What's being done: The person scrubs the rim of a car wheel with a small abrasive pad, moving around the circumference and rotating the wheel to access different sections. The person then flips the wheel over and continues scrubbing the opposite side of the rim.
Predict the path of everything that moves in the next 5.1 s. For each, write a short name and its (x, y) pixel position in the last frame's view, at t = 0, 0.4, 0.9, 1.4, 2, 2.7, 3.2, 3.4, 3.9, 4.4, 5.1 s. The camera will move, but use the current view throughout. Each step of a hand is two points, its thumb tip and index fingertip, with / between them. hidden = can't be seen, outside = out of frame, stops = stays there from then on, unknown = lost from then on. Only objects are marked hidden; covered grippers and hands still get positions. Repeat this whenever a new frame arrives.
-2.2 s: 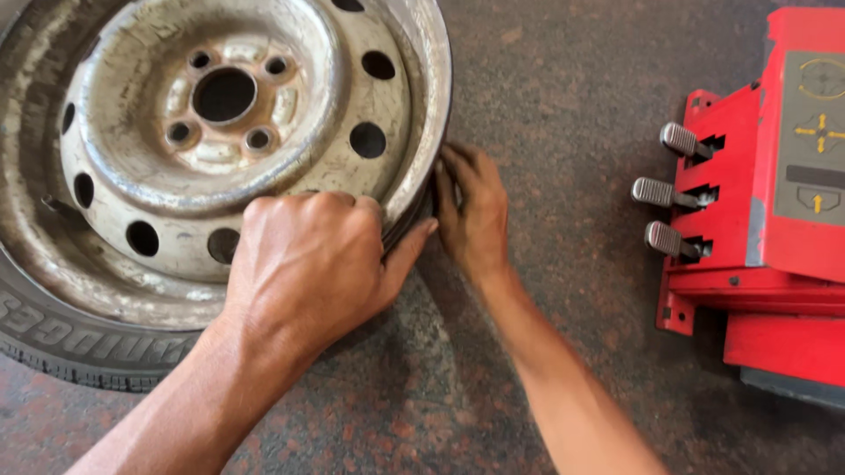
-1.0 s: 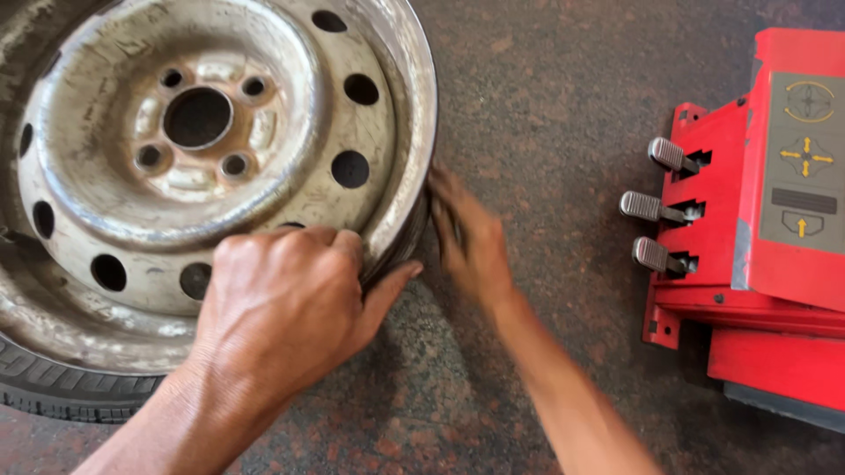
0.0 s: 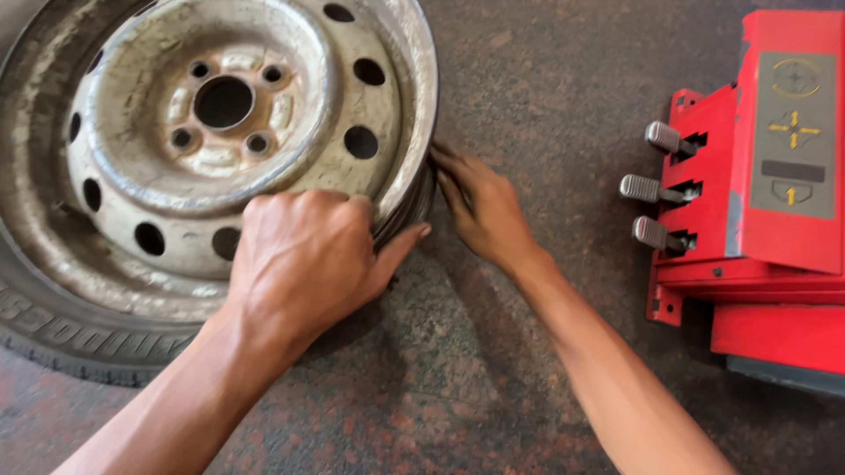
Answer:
small dark abrasive pad: hidden (494, 194) (479, 216) (455, 203) (449, 178) (452, 182) (458, 111) (456, 176) (453, 114) (456, 140) (457, 143)
left hand: (420, 233)/(343, 250) (419, 208)/(336, 243) (426, 200)/(346, 220) (425, 200)/(348, 217) (424, 210)/(343, 228) (421, 228)/(341, 249) (417, 245)/(344, 267) (425, 240)/(349, 251) (416, 251)/(340, 266) (405, 263)/(336, 271) (415, 253)/(335, 270)
right hand: (445, 183)/(437, 157) (524, 189)/(499, 179) (486, 231)/(479, 209) (452, 212)/(459, 185) (432, 183)/(436, 173) (436, 161)/(480, 146) (433, 133)/(436, 131) (440, 150)/(444, 139) (432, 133)/(449, 99) (435, 134)/(435, 118) (431, 145)/(440, 142)

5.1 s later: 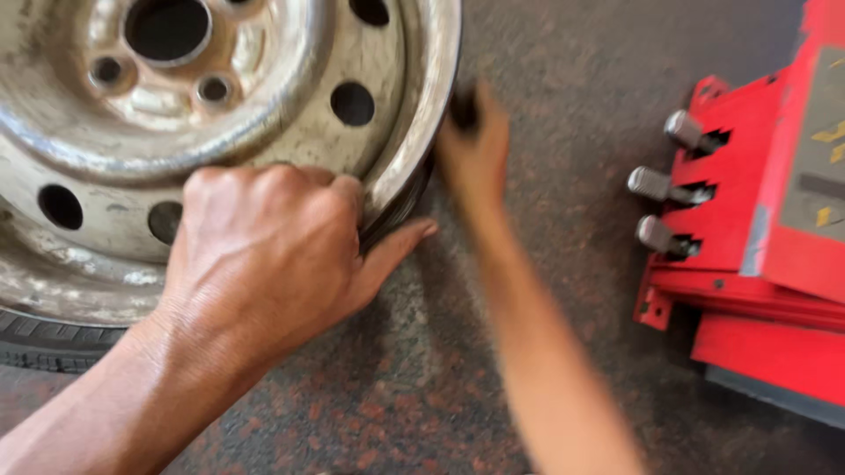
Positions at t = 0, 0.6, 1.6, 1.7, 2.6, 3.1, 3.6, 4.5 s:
worn silver steel wheel rim: (166, 29) (170, 29) (165, 28) (165, 25) (169, 10) (193, 34) (201, 36) (201, 40)
small dark abrasive pad: (462, 110) (457, 128) (454, 128) (461, 70) (480, 211) (457, 185) (478, 151) (466, 188)
left hand: (405, 238)/(310, 248) (421, 214)/(319, 230) (404, 222)/(309, 244) (412, 214)/(311, 239) (280, 250)/(179, 248) (383, 230)/(279, 272) (368, 258)/(297, 262) (371, 266)/(299, 266)
right hand: (432, 109)/(443, 106) (426, 151)/(431, 150) (434, 117)/(435, 114) (439, 69)/(447, 52) (496, 204)/(490, 196) (466, 176)/(460, 171) (456, 137)/(459, 136) (456, 150)/(464, 161)

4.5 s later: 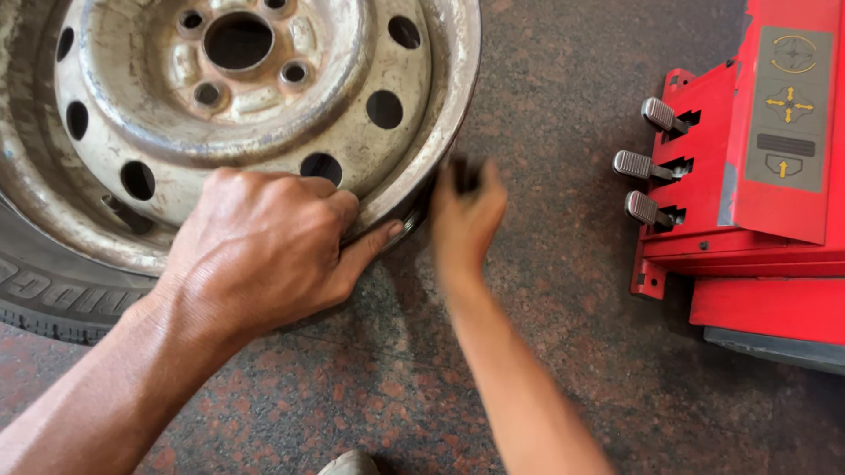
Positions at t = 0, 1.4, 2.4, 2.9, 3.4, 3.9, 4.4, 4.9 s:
small dark abrasive pad: (465, 175) (438, 220) (472, 87) (452, 201) (453, 176) (459, 139) (444, 192) (584, 105)
left hand: (386, 235)/(321, 242) (375, 244)/(312, 245) (361, 271)/(306, 264) (381, 244)/(311, 247) (366, 249)/(302, 249) (373, 245)/(305, 242) (370, 239)/(305, 244) (308, 268)/(241, 230)
right hand: (453, 141)/(461, 151) (435, 182)/(440, 184) (435, 91)/(441, 59) (439, 184)/(477, 162) (437, 159)/(446, 158) (440, 138)/(442, 133) (434, 169)/(449, 170) (603, 86)/(585, 89)

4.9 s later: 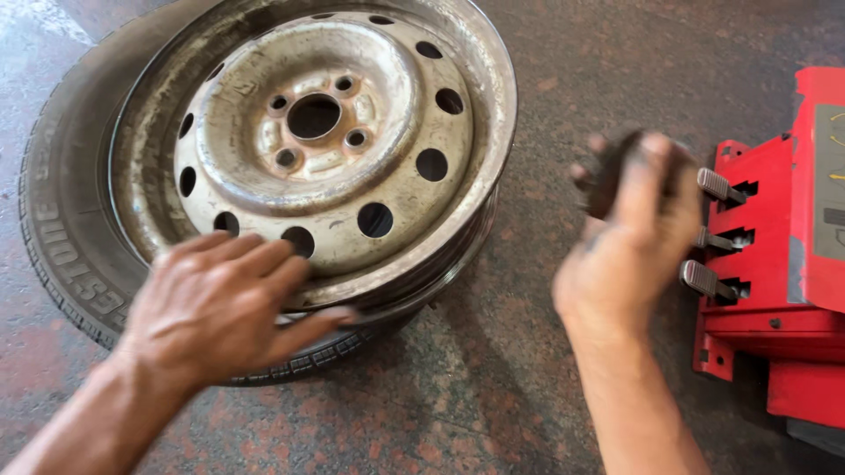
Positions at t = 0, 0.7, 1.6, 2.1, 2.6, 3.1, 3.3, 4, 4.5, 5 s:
small dark abrasive pad: (625, 174) (555, 192) (525, 214) (497, 234) (476, 227) (506, 162) (505, 202) (499, 176) (500, 215) (493, 196)
left hand: (355, 315)/(300, 277) (447, 236)/(366, 287) (448, 180)/(392, 209) (447, 178)/(392, 219) (460, 200)/(401, 229) (464, 245)/(400, 248) (462, 248)/(399, 251) (453, 256)/(399, 256) (449, 242)/(392, 253) (457, 230)/(392, 244)
right hand: (643, 157)/(624, 160) (573, 179)/(556, 165) (510, 219)/(510, 203) (500, 224)/(494, 209) (485, 197)/(480, 205) (480, 177)/(476, 183) (483, 181)/(483, 189) (474, 171)/(479, 177) (480, 209)/(491, 197) (492, 224)/(475, 197)

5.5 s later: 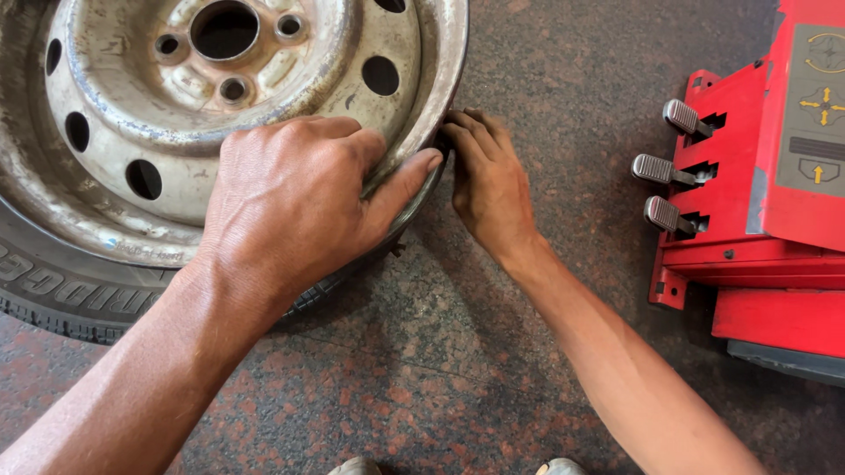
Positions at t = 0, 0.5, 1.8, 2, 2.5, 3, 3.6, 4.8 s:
small dark abrasive pad: (446, 135) hidden hidden (442, 160) (472, 150) (465, 156) (473, 60) (456, 184)
left hand: (430, 163)/(359, 181) (428, 172)/(357, 185) (414, 204)/(349, 208) (417, 193)/(353, 199) (422, 183)/(357, 190) (417, 198)/(358, 201) (420, 203)/(357, 208) (416, 194)/(358, 201)
right hand: (459, 154)/(445, 122) (466, 157)/(446, 120) (443, 150)/(427, 94) (453, 198)/(441, 134) (451, 153)/(483, 129) (443, 122)/(448, 116) (440, 89)/(444, 83) (438, 144)/(446, 136)

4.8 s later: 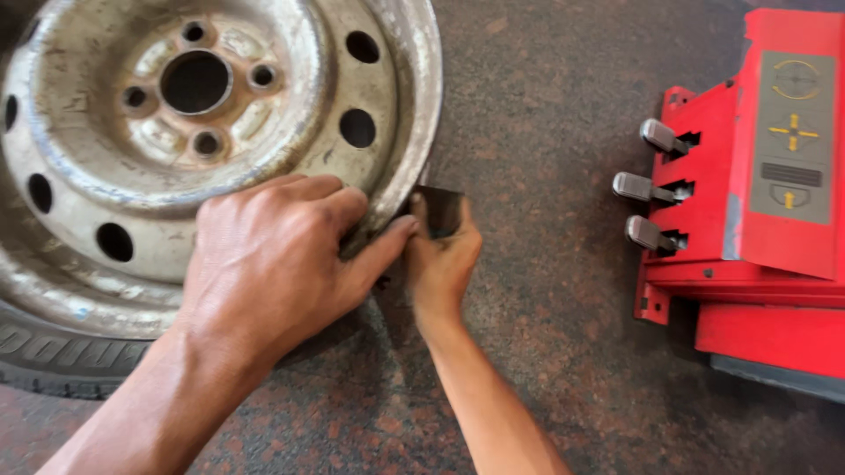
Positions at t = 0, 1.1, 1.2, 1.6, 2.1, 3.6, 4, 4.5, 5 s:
worn silver steel wheel rim: (194, 83) (194, 84) (193, 86) (192, 89) (188, 84) (191, 83) (188, 83) (189, 109) (192, 82)
small dark abrasive pad: (440, 211) (428, 229) (448, 169) (447, 170) (426, 230) (436, 103) (438, 109) (514, 132) hidden
left hand: (398, 232)/(341, 240) (397, 221)/(340, 228) (399, 218)/(340, 225) (394, 223)/(336, 234) (381, 229)/(325, 235) (396, 220)/(336, 235) (403, 216)/(338, 235) (325, 286)/(281, 229) (299, 261)/(227, 205)
right hand: (420, 173)/(429, 163) (409, 204)/(416, 197) (418, 178)/(422, 171) (415, 183)/(422, 176) (413, 191)/(422, 181) (420, 152)/(404, 125) (423, 155)/(408, 129) (504, 139)/(485, 135) (407, 45)/(415, 42)

